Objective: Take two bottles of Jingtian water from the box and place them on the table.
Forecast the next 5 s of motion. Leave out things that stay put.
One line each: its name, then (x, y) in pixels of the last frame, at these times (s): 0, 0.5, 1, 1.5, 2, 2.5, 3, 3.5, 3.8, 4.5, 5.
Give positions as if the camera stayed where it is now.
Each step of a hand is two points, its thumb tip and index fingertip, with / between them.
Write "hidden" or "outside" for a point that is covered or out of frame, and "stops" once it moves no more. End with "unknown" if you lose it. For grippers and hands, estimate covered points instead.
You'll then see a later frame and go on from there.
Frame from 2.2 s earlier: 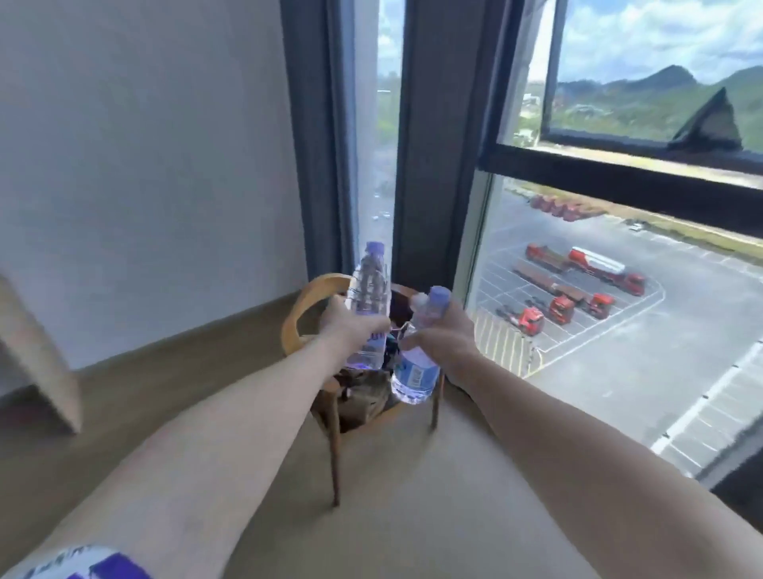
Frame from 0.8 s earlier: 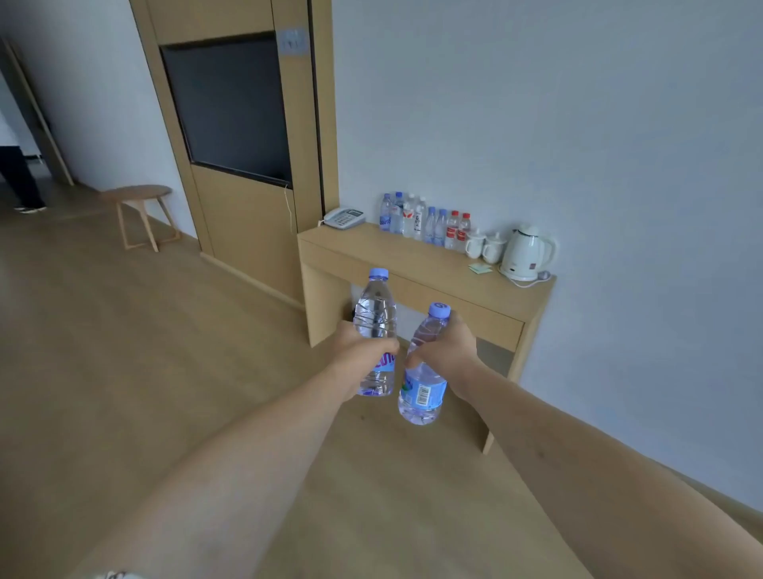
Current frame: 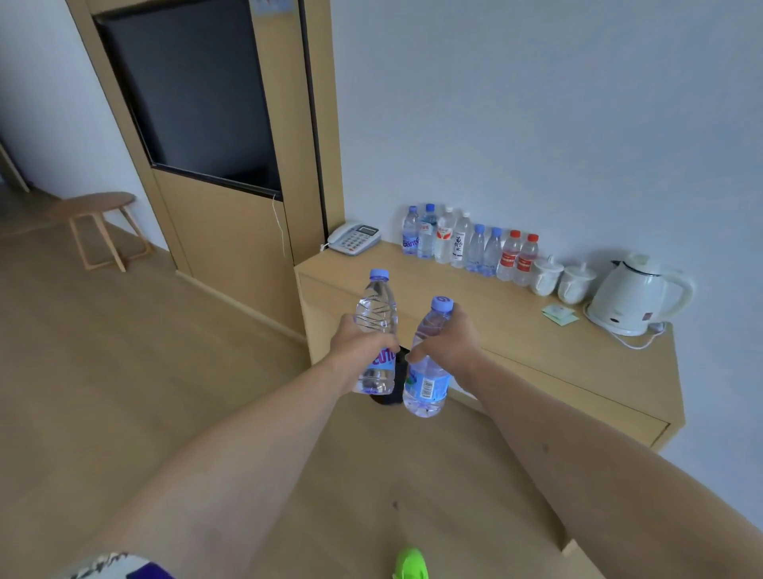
Ganten water bottle with purple cap: (377, 334) (378, 249) (368, 220) (374, 207) (393, 212) stops
Ganten water bottle with purple cap: (430, 358) (410, 265) (390, 239) (389, 230) (398, 229) (390, 223) (385, 220) (379, 216) stops
left hand: (400, 347)/(376, 326) (392, 261)/(375, 256) (381, 217)/(373, 223) (387, 209)/(381, 213) (398, 219)/(397, 215) (393, 218)/(390, 211) (384, 216)/(382, 211) (380, 216)/(380, 211) (373, 214)/(377, 210) (391, 199)/(400, 195) (429, 241)/(448, 237)
right hand: (407, 355)/(431, 322) (393, 269)/(406, 248) (380, 243)/(392, 230) (379, 234)/(393, 224) (389, 232)/(400, 225) (383, 228)/(395, 221) (389, 219)/(394, 217) (382, 211)/(391, 212) (385, 216)/(389, 214) (393, 214)/(405, 210) (428, 254)/(455, 252)

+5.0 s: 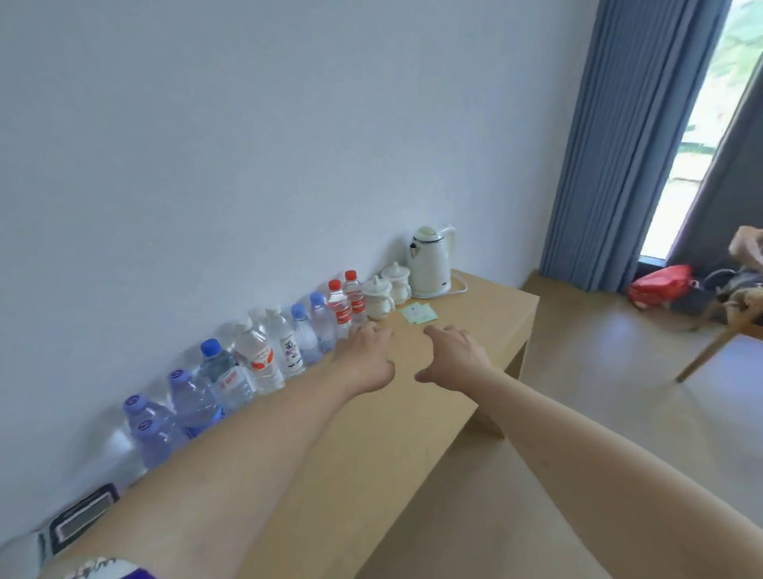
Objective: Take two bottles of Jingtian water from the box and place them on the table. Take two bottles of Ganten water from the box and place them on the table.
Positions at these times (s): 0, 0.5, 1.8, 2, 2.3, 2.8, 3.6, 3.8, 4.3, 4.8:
left hand: (386, 362)/(386, 335) (740, 395)/(721, 362) outside outside outside outside outside outside outside outside
right hand: (413, 375)/(427, 338) outside outside outside outside outside outside outside outside outside

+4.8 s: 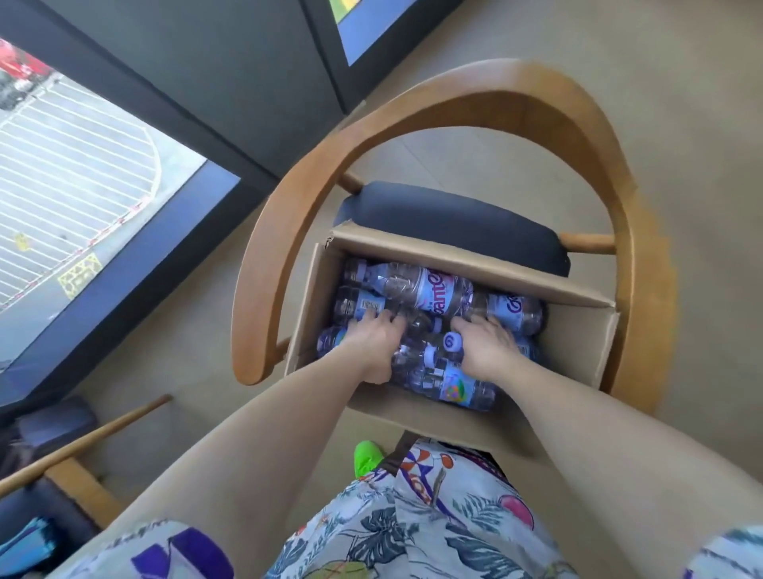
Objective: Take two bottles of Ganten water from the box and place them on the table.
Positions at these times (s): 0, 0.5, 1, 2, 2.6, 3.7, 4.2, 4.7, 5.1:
Ganten water bottle with purple cap: (367, 347) (352, 353) outside outside outside outside outside outside outside
Ganten water bottle with purple cap: (491, 350) (449, 326) (2, 578) outside outside outside outside outside outside
left hand: (376, 363)/(391, 329) (374, 362)/(373, 308) outside outside outside outside outside outside outside
right hand: (466, 362)/(456, 333) (441, 339)/(440, 308) outside outside outside outside outside outside outside

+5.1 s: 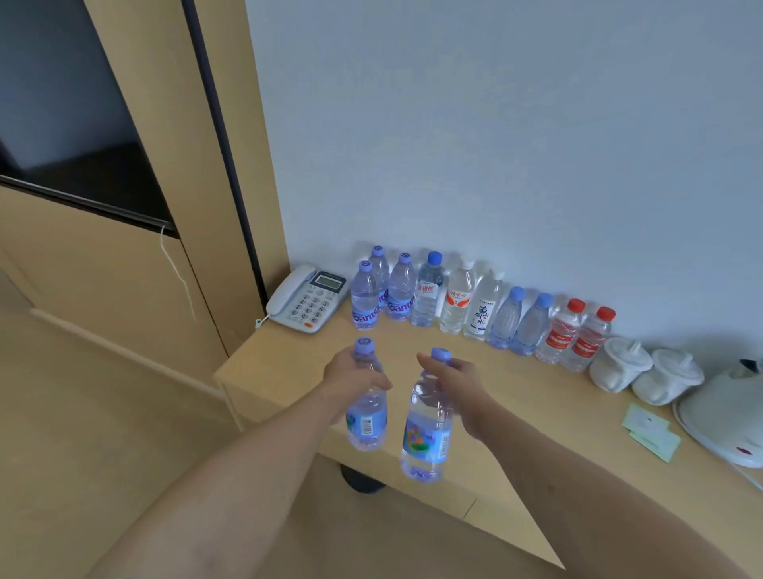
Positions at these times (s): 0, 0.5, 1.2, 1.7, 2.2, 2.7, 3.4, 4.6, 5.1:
Ganten water bottle with purple cap: (366, 396) (381, 343) (395, 322) (390, 312) stops
Ganten water bottle with purple cap: (429, 417) (423, 335) (422, 319) (414, 312) stops
left hand: (391, 387)/(379, 373) (397, 336)/(395, 325) (396, 295)/(406, 293) (394, 285)/(393, 281) (404, 290)/(392, 277) (396, 289)/(388, 277) (405, 291)/(391, 276) (467, 340)/(474, 323) outside
right hand: (417, 358)/(426, 371) (413, 303)/(423, 307) (409, 300)/(422, 292) (415, 294)/(424, 288) (419, 291)/(423, 283) (415, 290)/(423, 284) (414, 289)/(422, 287) (461, 367)/(504, 358) outside

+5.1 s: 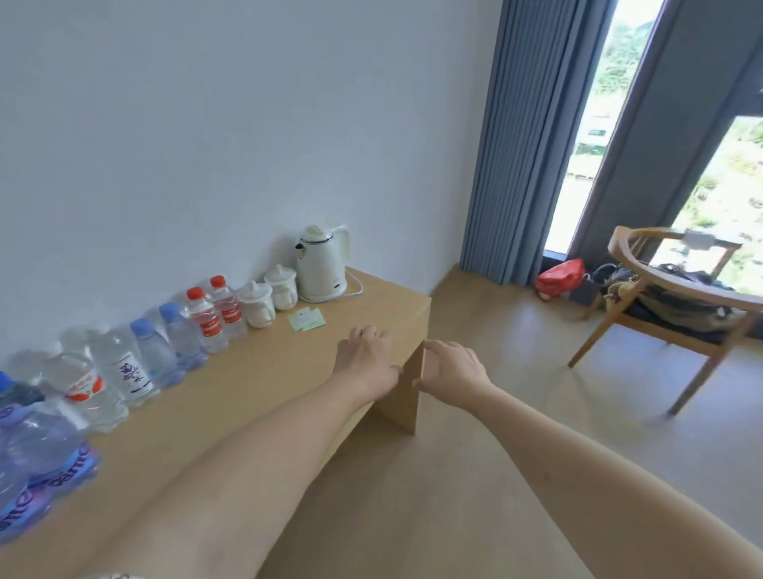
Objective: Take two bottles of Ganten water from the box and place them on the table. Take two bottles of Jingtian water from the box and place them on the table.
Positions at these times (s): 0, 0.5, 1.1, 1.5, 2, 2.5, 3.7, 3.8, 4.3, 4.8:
left hand: (402, 363)/(388, 337) (693, 370)/(680, 342) outside outside outside outside outside outside outside outside
right hand: (412, 382)/(425, 340) (702, 388)/(733, 363) outside outside outside outside outside outside outside outside

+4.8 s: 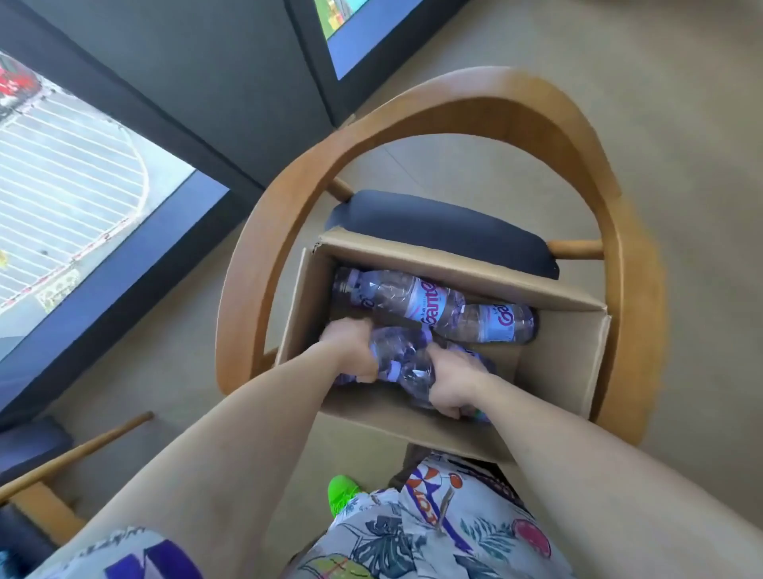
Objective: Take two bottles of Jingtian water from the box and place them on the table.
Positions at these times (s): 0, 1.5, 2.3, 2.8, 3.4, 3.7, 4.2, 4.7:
Ganten water bottle with purple cap: (381, 346) outside hidden hidden outside outside outside outside
Ganten water bottle with purple cap: (441, 382) outside outside outside outside outside outside outside
left hand: (362, 378)/(361, 346) outside unknown
right hand: (454, 413)/(433, 365) outside unknown

